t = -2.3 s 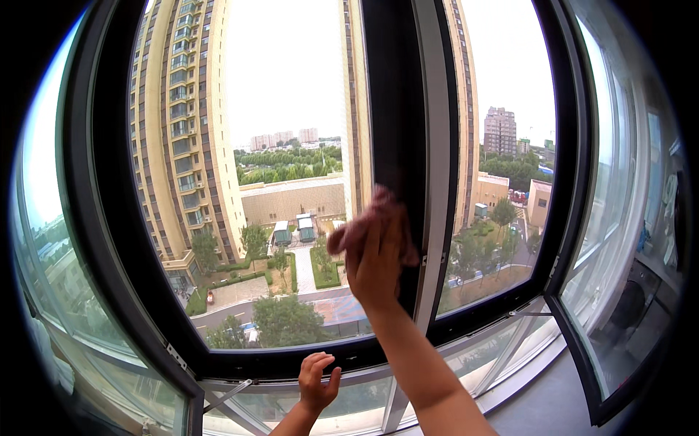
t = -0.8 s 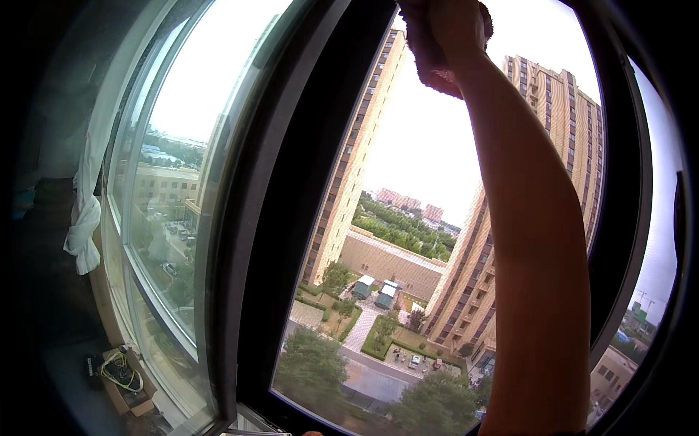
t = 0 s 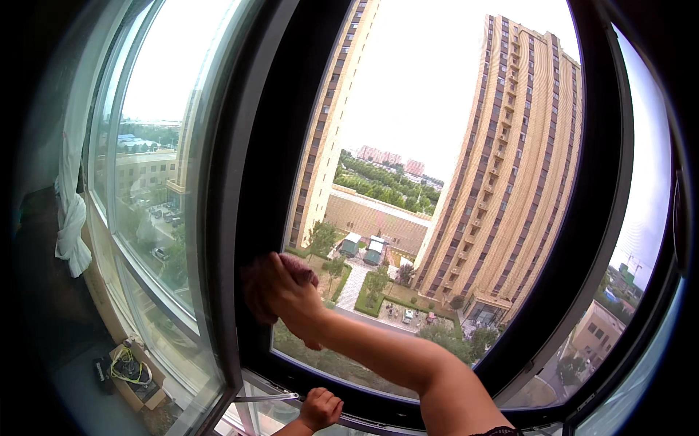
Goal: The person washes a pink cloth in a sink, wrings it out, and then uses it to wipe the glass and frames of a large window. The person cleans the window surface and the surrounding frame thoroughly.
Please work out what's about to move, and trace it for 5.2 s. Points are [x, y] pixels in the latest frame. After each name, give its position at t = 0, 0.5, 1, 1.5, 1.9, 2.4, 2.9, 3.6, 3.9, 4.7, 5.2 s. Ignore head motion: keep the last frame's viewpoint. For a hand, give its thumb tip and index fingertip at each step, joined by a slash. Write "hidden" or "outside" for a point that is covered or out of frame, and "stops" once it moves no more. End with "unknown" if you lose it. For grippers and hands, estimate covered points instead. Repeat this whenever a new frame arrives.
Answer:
pink cloth: [275, 286] [447, 36] [303, 339] [407, 175] [260, 299] [286, 373] [292, 105] [245, 236] [295, 26] [263, 132] [233, 336]
left hand: [341, 405]/[337, 405] [343, 405]/[338, 405] [343, 402]/[339, 402] [341, 400]/[337, 400] [345, 407]/[344, 395] outside/[304, 428] outside/[269, 431] [251, 405]/[235, 384] [246, 404]/[225, 370] stops
right hand: [272, 287]/[263, 267] outside [290, 358]/[288, 347] [388, 159]/[394, 136] [254, 325]/[252, 308] [292, 397]/[291, 396] [302, 102]/[341, 76] [237, 255]/[239, 224] [279, 27]/[287, 13] [255, 132]/[241, 126] [237, 347]/[232, 334]

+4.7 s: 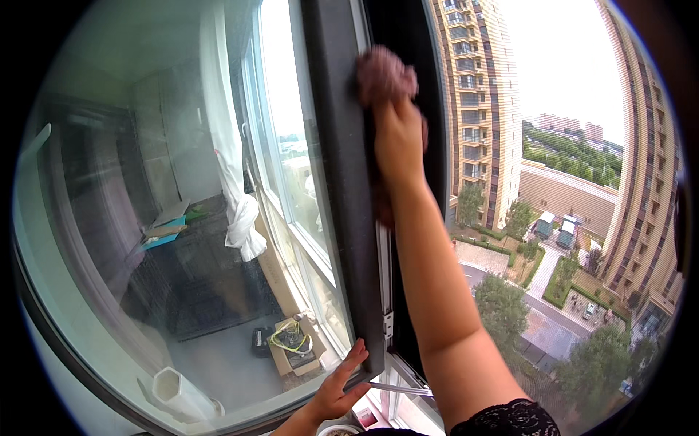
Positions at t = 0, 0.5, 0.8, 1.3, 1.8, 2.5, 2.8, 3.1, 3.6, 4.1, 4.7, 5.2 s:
pink cloth: [388, 93] [389, 319] [396, 350] [384, 342] [410, 340] [414, 359] [407, 374] [434, 366] [434, 373] [426, 379] [428, 373] [458, 401]
left hand: [366, 386]/[362, 352] [368, 386]/[364, 350] [369, 387]/[363, 351] [371, 385]/[365, 349] [368, 392]/[363, 360] [366, 434]/[367, 410] outside/[363, 412] [354, 435]/[355, 416] outside/[363, 420] outside/[348, 421] [397, 429]/[402, 409] [417, 395]/[418, 373]
right hand: [376, 95]/[362, 93] [391, 331]/[388, 316] [396, 353]/[396, 348] [386, 352]/[378, 340] [413, 342]/[413, 333] [387, 357]/[385, 349] [403, 366]/[407, 362] [417, 350]/[414, 342] [411, 375]/[412, 371] [415, 380]/[419, 380] [414, 378]/[417, 367] [442, 393]/[447, 382]

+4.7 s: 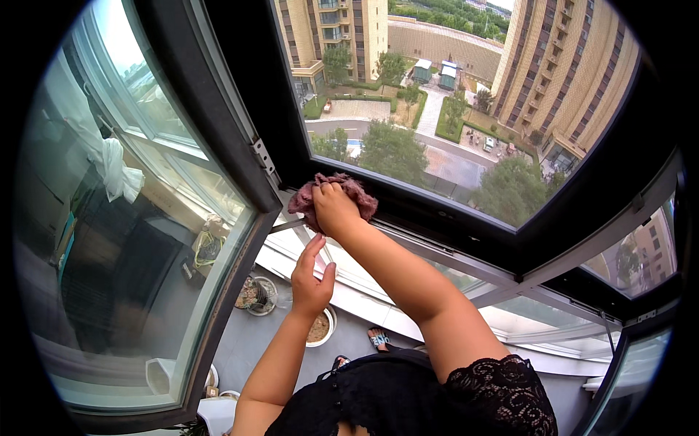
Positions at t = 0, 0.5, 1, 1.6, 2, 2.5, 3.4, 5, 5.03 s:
pink cloth: [333, 197] [374, 205] [331, 191] [420, 229] [377, 212] [335, 193] [476, 261] [408, 239] [403, 236]
left hand: [331, 265]/[322, 240] [333, 224]/[323, 200] [340, 221]/[328, 193] [358, 248]/[361, 226] [322, 265]/[319, 245] [319, 277]/[316, 259] [389, 285]/[400, 270] [380, 273]/[380, 241] [377, 275]/[376, 244]
right hand: [321, 207]/[319, 195] [352, 202]/[351, 187] [292, 193]/[295, 190] [414, 229]/[414, 225] [330, 201]/[332, 198] [297, 188]/[301, 181] [453, 234]/[470, 226] [399, 236]/[399, 224] [395, 237]/[393, 226]

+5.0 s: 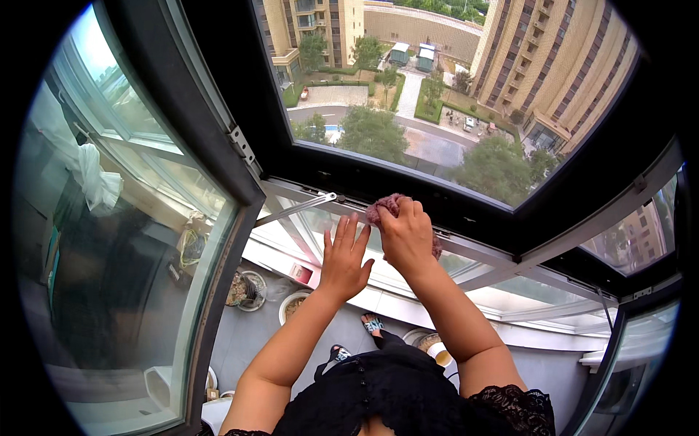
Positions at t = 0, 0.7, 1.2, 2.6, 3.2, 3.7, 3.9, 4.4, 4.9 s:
pink cloth: [395, 218] [325, 205] [394, 233] [464, 265] [436, 258] [454, 256] [375, 266] [277, 202] [337, 224]
left hand: [369, 261]/[367, 228] [328, 234]/[309, 211] [366, 250]/[355, 226] [445, 294]/[455, 272] [401, 272]/[406, 263] [398, 265]/[396, 254] [349, 245]/[391, 251] [251, 191]/[252, 187] [339, 219]/[331, 209]
right hand: [386, 220]/[384, 208] [328, 206]/[336, 202] [395, 212]/[400, 216] [483, 240]/[478, 240] [469, 235]/[471, 230] [459, 259]/[468, 251] [383, 285]/[385, 270] [425, 281]/[423, 266] [414, 293]/[411, 280]

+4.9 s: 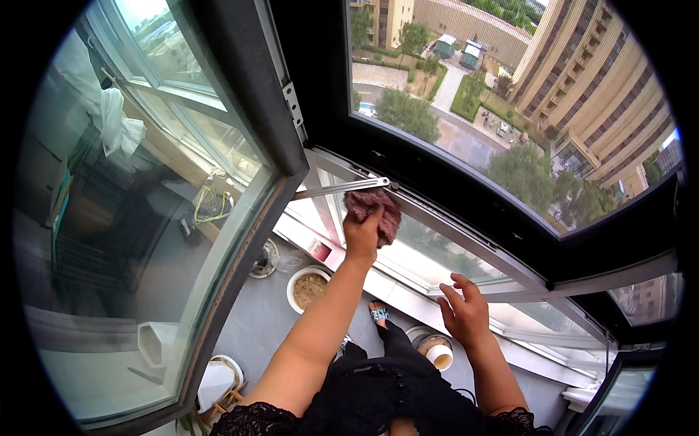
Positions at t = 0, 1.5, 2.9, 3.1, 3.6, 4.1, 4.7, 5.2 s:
pink cloth: [375, 211] [507, 315] [472, 302] [455, 283] [238, 38] [211, 26] hidden hidden
left hand: [379, 207]/[371, 194] [510, 310]/[513, 300] [425, 285]/[423, 279] [372, 291]/[370, 284] [227, 374]/[224, 370] [234, 330]/[219, 323] [180, 375]/[168, 364] unknown
right hand: [443, 300]/[444, 288] [482, 332]/[508, 312] [465, 308]/[484, 296] [439, 289]/[456, 267] [212, 92]/[246, 22] [191, 54]/outside unknown

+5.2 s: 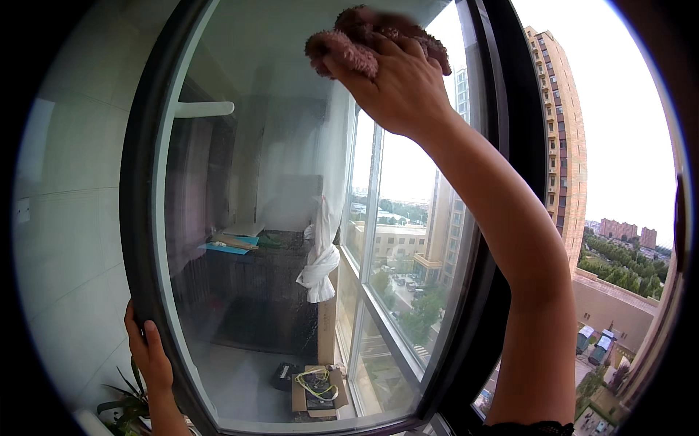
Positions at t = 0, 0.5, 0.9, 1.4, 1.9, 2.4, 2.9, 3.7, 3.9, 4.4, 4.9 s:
pink cloth: [374, 46] [268, 352] [199, 18] [194, 41] [262, 141] [287, 15] [484, 33] [216, 220] [267, 408] [397, 65] [180, 282]
dark-framed glass window sash: [311, 202] [308, 216] [315, 203] [328, 212] [306, 219] [314, 208] [305, 189] [305, 225] [313, 231] [323, 223] [304, 233]
left hand: [145, 320]/[133, 299] [170, 324]/[127, 290] [178, 306]/[136, 244] [188, 304]/[150, 247] [187, 246]/[139, 162] [254, 87]/[251, 42] [186, 39]/[170, 18] [140, 234]/[130, 195] [170, 345]/[142, 299] [155, 315]/[155, 290] [113, 318]/[147, 289]
right hand: [329, 76]/[355, 47] [273, 382]/[247, 358] [185, 30]/[189, 15] [167, 35]/[183, 17] [267, 174]/[247, 128] [235, 35]/[251, 26] outside/[464, 1] [164, 252]/[160, 220] [242, 419]/[217, 401] [301, 28]/[315, 24] [152, 297]/[126, 255]

